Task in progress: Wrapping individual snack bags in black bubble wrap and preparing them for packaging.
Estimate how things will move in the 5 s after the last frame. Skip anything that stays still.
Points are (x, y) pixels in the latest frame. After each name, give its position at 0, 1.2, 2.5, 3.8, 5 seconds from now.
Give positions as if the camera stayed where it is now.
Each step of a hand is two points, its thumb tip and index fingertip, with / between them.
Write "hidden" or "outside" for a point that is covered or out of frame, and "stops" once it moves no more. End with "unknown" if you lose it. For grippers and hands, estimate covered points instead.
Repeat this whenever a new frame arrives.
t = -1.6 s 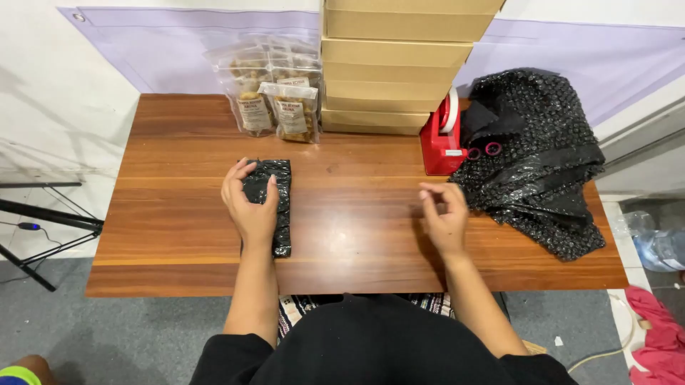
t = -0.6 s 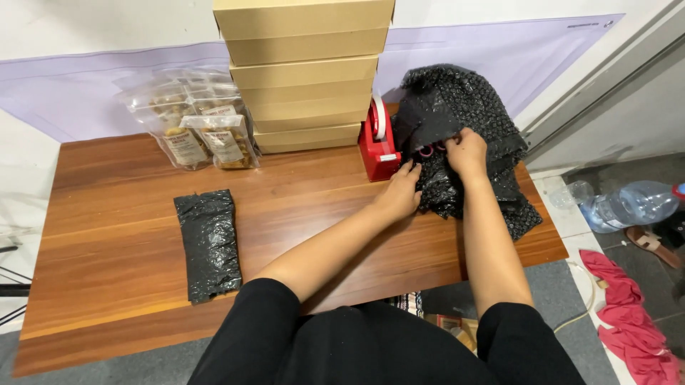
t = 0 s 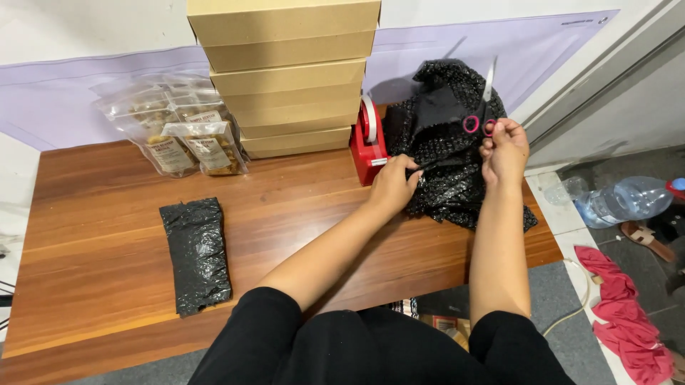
pink-handled scissors: (485, 105) (457, 124) stops
black bubble wrap sheet: (444, 134) (367, 183) (372, 214) (319, 239) (323, 263)
left hand: (418, 175)/(413, 168) (266, 192)/(271, 199) (287, 214)/(304, 209) (268, 251)/(254, 244) (286, 223)/(293, 198)
right hand: (501, 125)/(501, 121) (476, 138)/(479, 130) (331, 228)/(329, 207) (322, 166)/(317, 147) (280, 207)/(279, 193)

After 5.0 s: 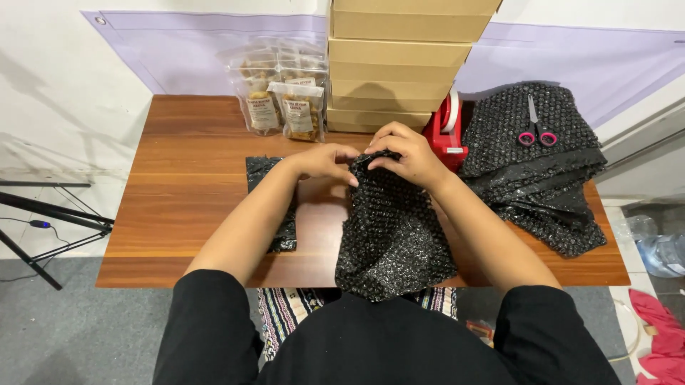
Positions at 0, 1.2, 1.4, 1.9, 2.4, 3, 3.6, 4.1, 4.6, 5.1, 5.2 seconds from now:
black bubble wrap sheet: (391, 227) (379, 206) (377, 206) (384, 209) (376, 202) (377, 204) (363, 205) (368, 203) stops
clear snack bag with label: (299, 112) (299, 112) (299, 112) (299, 112) (299, 112) (299, 112) (299, 112) (299, 112) (298, 114) (335, 130) (363, 140)
left hand: (360, 186)/(369, 165) (336, 162)/(321, 141) (331, 151)/(316, 133) (367, 184)/(371, 175) (371, 190)/(374, 171) (339, 231)/(342, 203) (353, 231)/(331, 185) (362, 227)/(327, 188) stops
right hand: (366, 165)/(368, 152) (356, 215)/(350, 177) (358, 214)/(344, 179) (365, 199)/(361, 185) (366, 200)/(354, 173) (352, 223)/(355, 171) (362, 169)/(360, 155) (332, 126)/(334, 114) (318, 118)/(318, 115) (359, 123)/(353, 113) (391, 127)/(389, 125)

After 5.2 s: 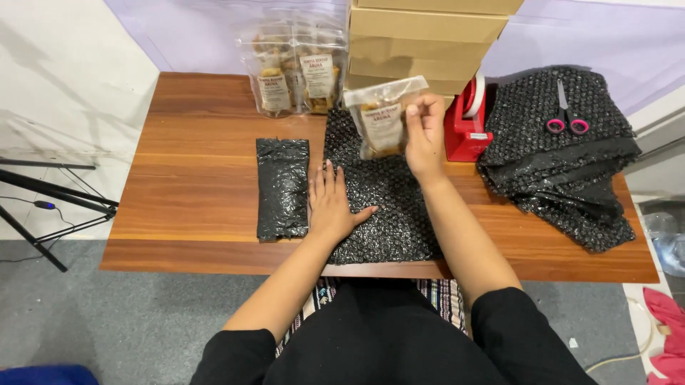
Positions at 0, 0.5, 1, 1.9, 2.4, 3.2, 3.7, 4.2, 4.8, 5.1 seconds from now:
pink-handled scissors: (565, 112) (565, 112) (565, 112) (565, 112) (565, 112) (565, 112) (565, 112) (566, 105) (601, 102) (621, 101)
black bubble wrap sheet: (557, 112) (557, 112) (557, 112) (557, 112) (557, 112) (557, 112) (557, 112) (557, 112) (555, 94) (535, 91)
clear snack bag with label: (383, 120) (396, 194) (393, 196) (385, 199) (384, 200) (387, 200) stops
left hand: (378, 214)/(339, 171) (342, 191)/(341, 167) (340, 192)/(340, 166) (349, 185)/(340, 166) (350, 187)/(338, 166) (351, 189)/(343, 171) (371, 170)/(368, 154) (502, 161)/(490, 159) (540, 118)/(545, 106) (482, 99)/(461, 101)
right hand: (415, 107)/(413, 104) (397, 188)/(391, 164) (402, 224)/(394, 180) (390, 229)/(386, 180) (389, 229)/(385, 182) (424, 173)/(422, 170) (550, 118)/(559, 112) (544, 120)/(571, 106) (596, 97)/(615, 94) (593, 107)/(623, 97)

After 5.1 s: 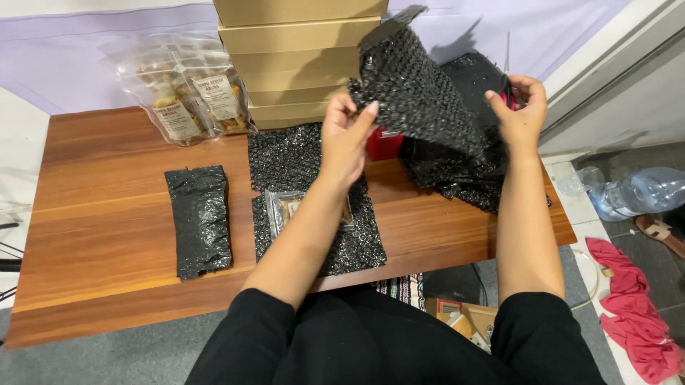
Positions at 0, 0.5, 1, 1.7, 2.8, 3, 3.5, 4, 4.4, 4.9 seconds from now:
pink-handled scissors: (508, 83) (457, 122) stops
black bubble wrap sheet: (312, 195) (312, 195) (312, 195) (312, 195) (312, 195) (359, 207) (359, 190) (418, 170) (413, 174) (434, 176)
black bubble wrap sheet: (417, 91) (293, 207) (294, 206) (298, 196) (301, 205) (297, 206) (299, 190) (312, 201) (328, 217) (312, 210)
clear snack bag with label: (305, 214) hidden hidden (356, 203) (296, 216) (296, 210) (296, 210) (296, 210) (338, 204) (339, 193)
left hand: (371, 105)/(352, 110) (245, 148)/(231, 129) (254, 172)/(230, 133) (246, 161)/(223, 137) (256, 162)/(239, 149) (258, 163)/(243, 152) (247, 159)/(228, 148) (269, 154)/(231, 138) (381, 174)/(343, 120) (344, 225)/(352, 181)
right hand: (487, 92)/(510, 79) (396, 144)/(397, 136) (325, 226)/(325, 174) (381, 176)/(381, 168) (349, 178)/(346, 170) (359, 173)/(358, 163) (376, 168)/(385, 165) (461, 150)/(476, 154) (444, 159)/(460, 160) (494, 148)/(510, 152)

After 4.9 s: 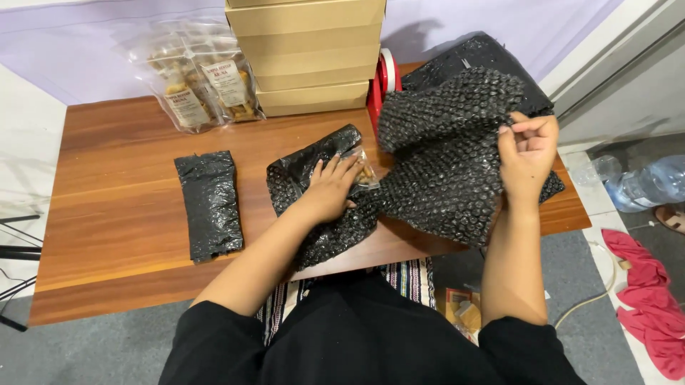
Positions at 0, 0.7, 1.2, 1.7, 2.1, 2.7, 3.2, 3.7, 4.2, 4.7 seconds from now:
pink-handled scissors: (467, 95) (467, 95) (482, 83) (531, 55) (601, 14) (498, 83) (477, 101) stops
black bubble wrap sheet: (444, 158) (474, 157) (435, 111) (465, 78) (488, 79) (482, 90) (468, 95) stops
black bubble wrap sheet: (321, 196) (316, 191) (316, 191) (316, 191) (316, 191) (316, 191) (316, 191) (321, 192) (319, 190) (329, 164)
clear snack bag with label: (348, 174) (329, 171) (329, 171) (329, 171) (329, 171) (329, 171) (329, 171) (326, 179) (330, 161) (320, 180)
left hand: (353, 209)/(361, 165) (421, 141)/(419, 135) (399, 108)/(378, 89) (426, 56)/(412, 80) (445, 74)/(439, 85) (442, 72)/(415, 69) (265, 162)/(278, 163) (274, 192)/(274, 157) (312, 195)/(284, 160) (286, 176)/(278, 144)
right hand: (506, 128)/(523, 130) (544, 101)/(546, 92) (476, 101)/(483, 90) (521, 69)/(519, 72) (575, 59)/(597, 40) (520, 115)/(513, 95) (361, 166)/(355, 159) (338, 200)/(330, 161) (339, 187)/(334, 144) (334, 200)/(323, 162)

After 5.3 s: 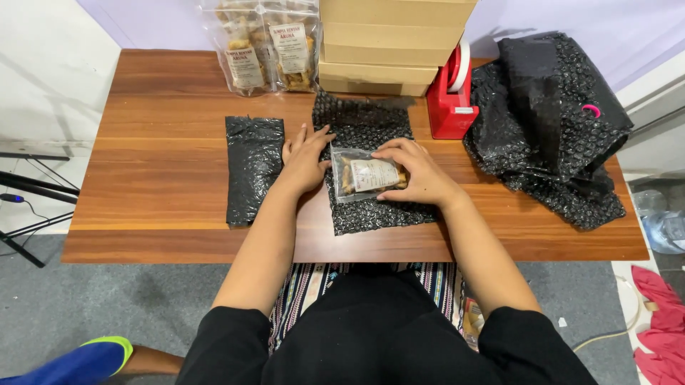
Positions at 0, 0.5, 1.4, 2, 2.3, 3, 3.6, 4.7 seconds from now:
left hand: (330, 164)/(333, 136) (331, 165)/(330, 141) (326, 159)/(330, 133) (336, 174)/(331, 138) (336, 174)/(333, 137) (336, 174)/(333, 137) (349, 162)/(365, 150) (337, 228)/(336, 192)
right hand: (380, 203)/(375, 157) (380, 195)/(376, 152) (398, 177)/(400, 133) (401, 194)/(399, 139) (396, 192)/(391, 141) (396, 195)/(390, 144) (386, 186)/(380, 155) (406, 227)/(414, 202)

